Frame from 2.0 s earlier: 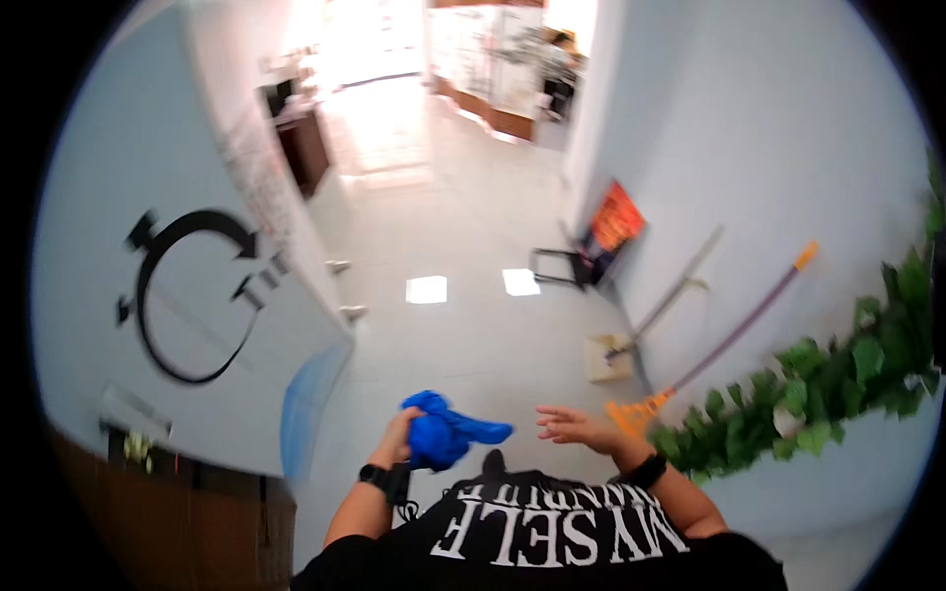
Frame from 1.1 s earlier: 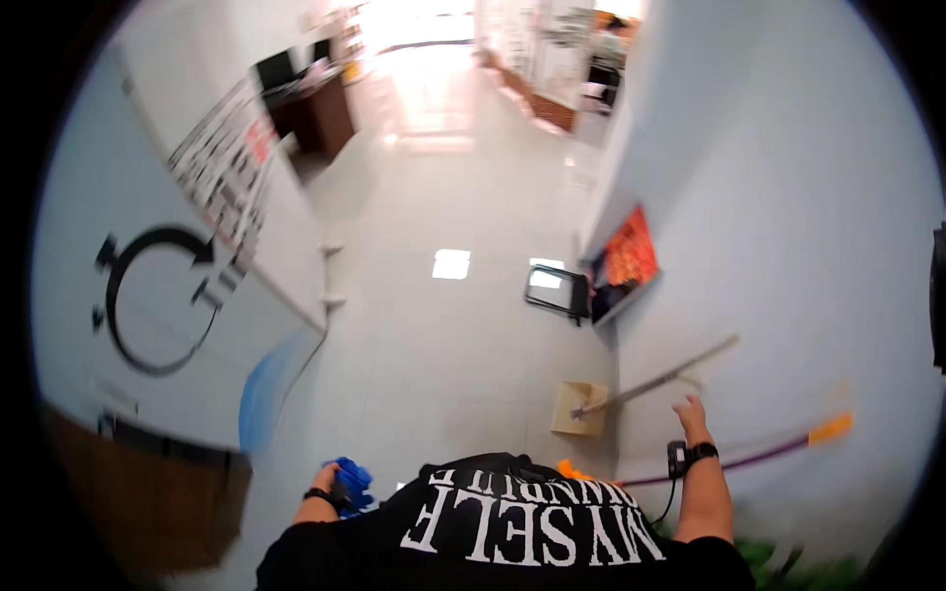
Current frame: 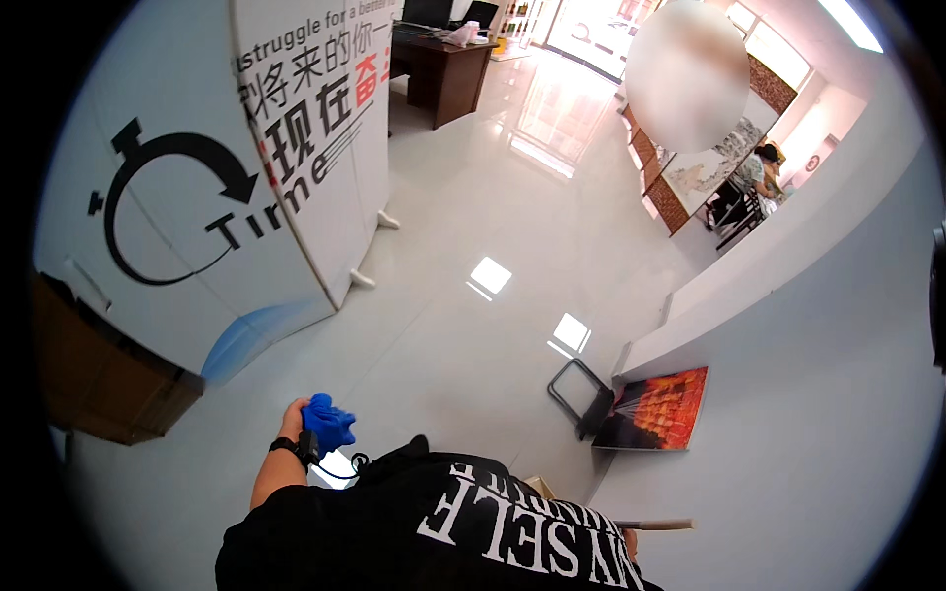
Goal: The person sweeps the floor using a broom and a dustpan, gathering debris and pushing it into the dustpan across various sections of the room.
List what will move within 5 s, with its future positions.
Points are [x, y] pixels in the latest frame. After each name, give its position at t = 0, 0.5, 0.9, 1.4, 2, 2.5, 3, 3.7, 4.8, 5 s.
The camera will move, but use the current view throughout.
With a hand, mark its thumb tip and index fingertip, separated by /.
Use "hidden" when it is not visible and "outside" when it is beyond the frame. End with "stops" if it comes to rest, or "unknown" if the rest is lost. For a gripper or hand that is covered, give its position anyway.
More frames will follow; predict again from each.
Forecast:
blue rubber gloves: [328, 424] [430, 314] [481, 246] [469, 207] [470, 141] [462, 113] [445, 109] [416, 136] [456, 159] [460, 155]
beige broom: [643, 525] [556, 337] [499, 220] [482, 182] [505, 131] [492, 93] [471, 89] [464, 84] [456, 109] [452, 124]
cream long-handled dustpan: [540, 488] [475, 340] [445, 265] [436, 256] [473, 205] [424, 181] [416, 186] [421, 203] [426, 251] [419, 247]
left hand: [309, 400]/[322, 402] [456, 287]/[453, 305] [510, 209]/[497, 221] [490, 182]/[484, 193] [508, 137]/[501, 145] [492, 111]/[485, 116] [472, 105]/[467, 110] [440, 129]/[434, 132] [442, 156]/[438, 161] [444, 151]/[441, 156]
right hand: [606, 533]/[613, 528] [558, 349]/[560, 341] [509, 221]/[507, 210] [494, 180]/[488, 171] [507, 97]/[508, 101] [503, 83]/[506, 84] [482, 79]/[485, 80] [478, 69]/[480, 69] [489, 96]/[486, 101] [477, 114]/[476, 116]

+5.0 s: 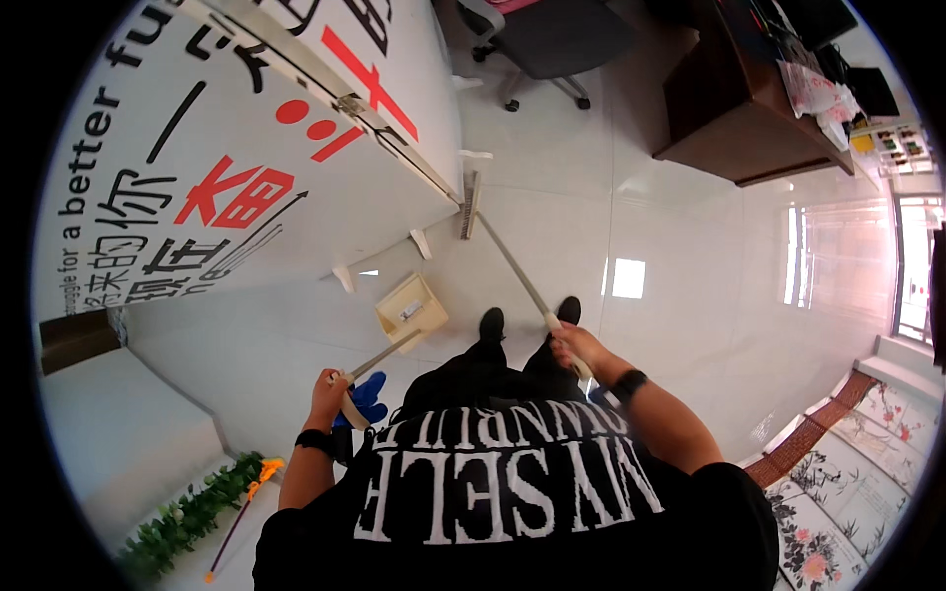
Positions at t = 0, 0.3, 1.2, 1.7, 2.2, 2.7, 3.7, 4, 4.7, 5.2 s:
blue rubber gloves: [367, 399] [370, 399] [433, 353] [438, 297] [441, 241] [461, 255] [458, 289] [472, 271] [474, 177] [503, 140]
beige broom: [525, 281] [544, 268] [678, 268] [560, 131] [638, 185] [721, 316] [709, 355] [725, 266] [705, 66] [676, 42]
cream long-handled dustpan: [412, 310] [428, 309] [516, 252] [518, 213] [531, 186] [554, 220] [530, 254] [541, 233] [535, 123] [526, 117]
left hand: [343, 382]/[343, 376] [343, 377]/[345, 372] [397, 327]/[397, 325] [420, 278]/[415, 276] [431, 217]/[426, 217] [441, 206]/[440, 214] [426, 234]/[432, 247] [438, 216]/[445, 230] [454, 142]/[465, 157] [461, 151]/[476, 163]
right hand: [556, 331]/[554, 330] [567, 306]/[565, 304] [707, 341]/[699, 319] [583, 158]/[575, 154] [664, 229]/[660, 226] [720, 362]/[717, 354] [705, 410]/[705, 396] [731, 337]/[727, 321] [734, 115]/[730, 112] [697, 59]/[696, 61]

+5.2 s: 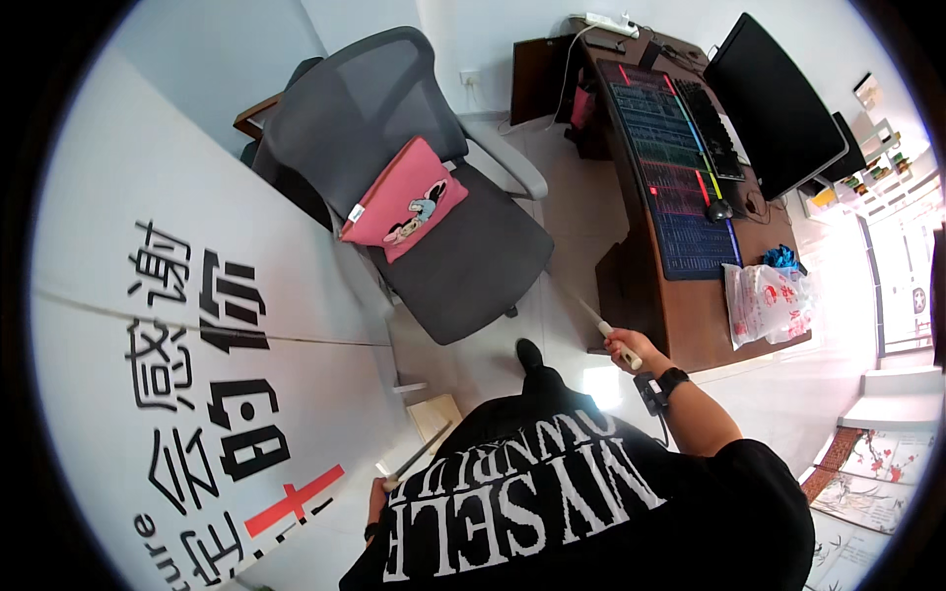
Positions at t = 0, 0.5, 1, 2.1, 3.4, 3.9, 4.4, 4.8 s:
blue rubber gloves: [411, 473] [429, 444] [392, 457] [418, 493] [407, 461] [434, 474] [444, 514] [452, 512]
beige broom: [588, 312] [578, 295] [604, 365] [615, 515] [589, 371] [626, 483] [680, 479] [681, 513]
cream long-handled dustpan: [435, 418] [458, 395] [472, 369] [477, 444] [494, 399] [518, 427] [552, 460] [551, 474]
left hand: [380, 476]/[396, 478] [383, 450]/[397, 457] [378, 422]/[386, 430] [397, 457]/[403, 459] [395, 442]/[399, 436] [424, 449]/[425, 445] [427, 488]/[429, 485] [433, 489]/[433, 490]
right hand: [611, 334]/[611, 336] [599, 314]/[597, 308] [621, 400]/[619, 393] [614, 563]/[615, 552] [595, 409]/[594, 400] [634, 525]/[635, 512] [684, 507]/[679, 507] [662, 537]/[665, 530]

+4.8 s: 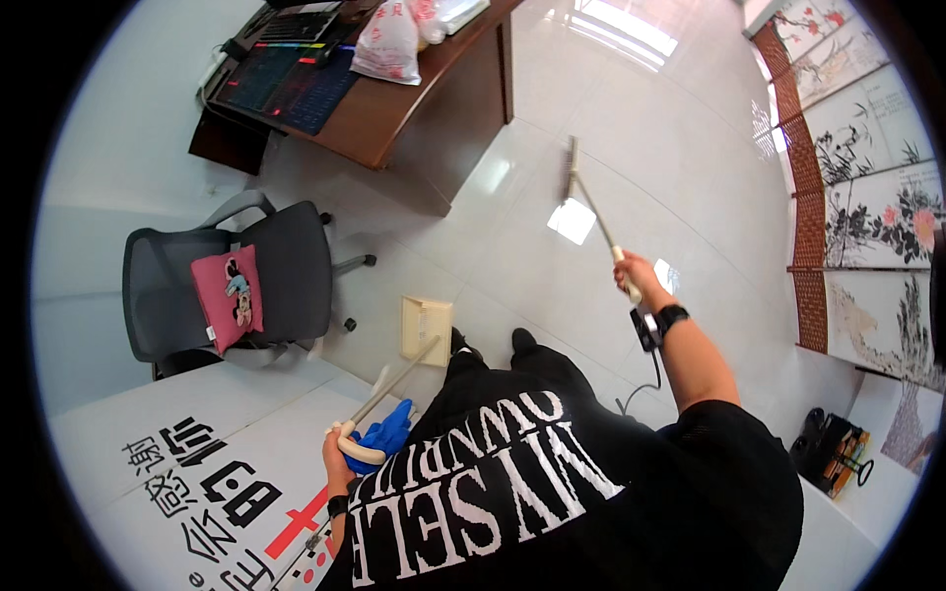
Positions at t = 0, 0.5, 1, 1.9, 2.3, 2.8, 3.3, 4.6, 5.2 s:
blue rubber gloves: [381, 436] [386, 432] [385, 436] [378, 410] [385, 387] [402, 392] [505, 417] [618, 447] [665, 453]
beige broom: [602, 226] [585, 301] [637, 286] [625, 237] [510, 226] [584, 111] [608, 99] [556, 187] [520, 325]
cream long-handled dustpan: [427, 331] [427, 352] [431, 342] [430, 329] [421, 310] [421, 295] [451, 302] [531, 401] [585, 445]
left hand: [336, 430]/[344, 431] [338, 421]/[351, 426] [336, 426]/[347, 432] [335, 398]/[347, 404] [346, 385]/[353, 389] [359, 398]/[371, 399] [444, 443]/[456, 435] [592, 482]/[595, 472] [644, 482]/[647, 475]
right hand: [616, 265]/[613, 257] [622, 324]/[621, 326] [663, 341]/[660, 324] [652, 290]/[650, 275] [562, 240]/[557, 239] [624, 115]/[622, 120] [649, 110]/[659, 114] [606, 166]/[597, 168] [559, 270]/[540, 270]

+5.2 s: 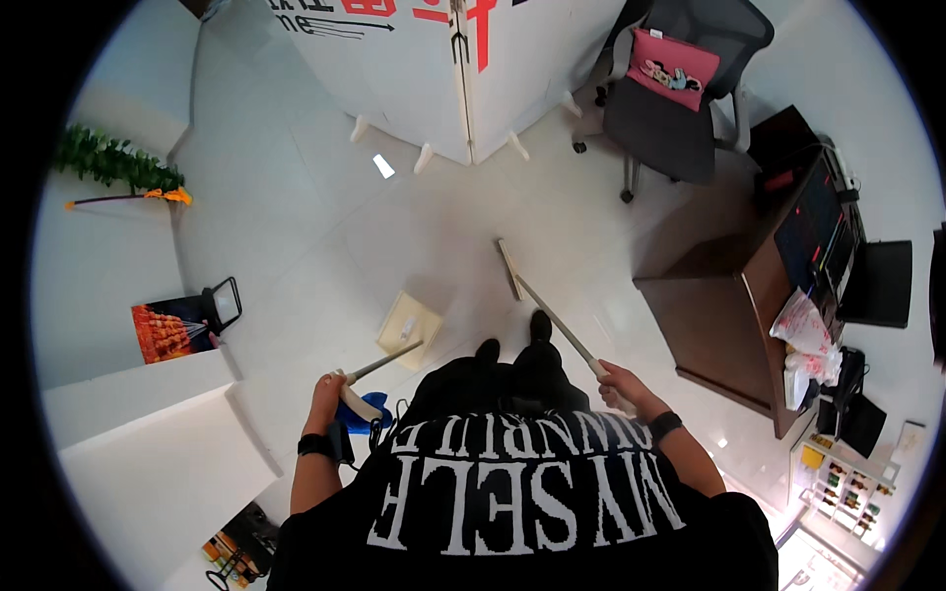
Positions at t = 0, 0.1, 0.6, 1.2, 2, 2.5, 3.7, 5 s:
blue rubber gloves: [367, 409] [371, 409] [385, 422] [423, 387] [493, 434] [545, 497] [577, 507] [530, 493]
beige broom: [560, 324] [562, 305] [570, 191] [612, 154] [584, 140] [558, 242] [466, 208] [464, 329]
cream long-handled dustpan: [409, 329] [402, 334] [415, 312] [447, 267] [449, 319] [484, 420] [509, 440] [508, 448]
left hand: [342, 377]/[345, 381] [342, 377]/[346, 382] [333, 397]/[344, 402] [369, 382]/[381, 384] [455, 448]/[454, 446] [520, 513]/[520, 508] [558, 531]/[561, 527] [507, 506]/[510, 503]
right hand: [599, 382]/[596, 362] [606, 367]/[605, 346] [587, 232]/[586, 214] [650, 197]/[645, 191] [607, 154]/[609, 162] [591, 259]/[586, 258] [508, 219]/[502, 212] [544, 323]/[539, 319]

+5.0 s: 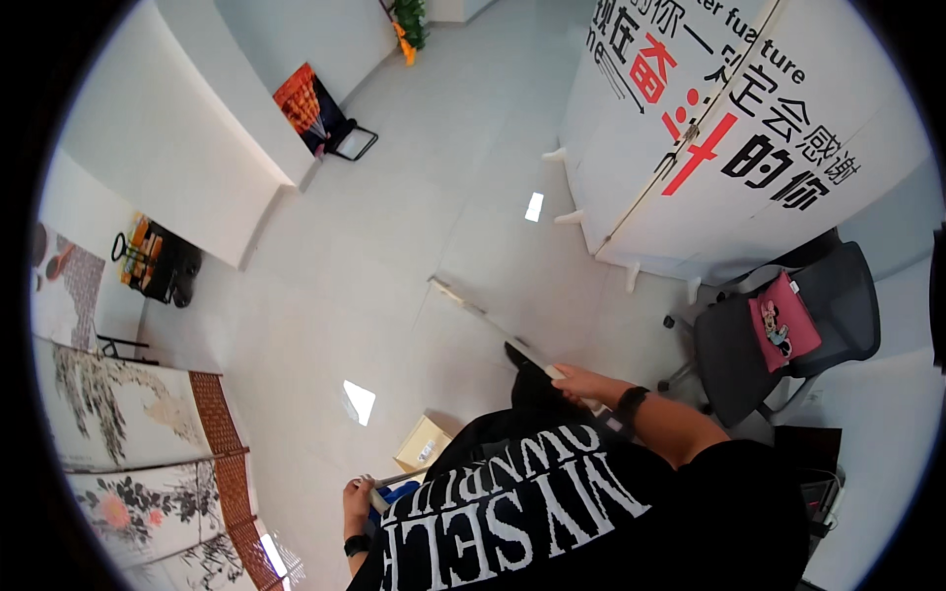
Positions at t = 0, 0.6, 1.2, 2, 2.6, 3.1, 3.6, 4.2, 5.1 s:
blue rubber gloves: [396, 493] [379, 346] [373, 175] [410, 51] [447, 13] outside outside outside outside
beige broom: [503, 329] [583, 222] [546, 113] [549, 41] [557, 16] [567, 13] [583, 9] [596, 6] outside
cream long-handled dustpan: [423, 446] [433, 288] [430, 153] [448, 46] [473, 17] outside outside outside outside
left hand: [370, 480]/[373, 483] [336, 322]/[344, 338] [351, 149]/[358, 159] [393, 32]/[395, 40] [442, 2]/[440, 7] outside outside outside outside
right hand: [556, 383]/[554, 379] [605, 270]/[604, 268] [561, 141]/[563, 144] [552, 52]/[554, 53] [560, 21]/[560, 23] [570, 13]/[571, 13] [584, 8]/[585, 8] [599, 6]/[599, 7] outside

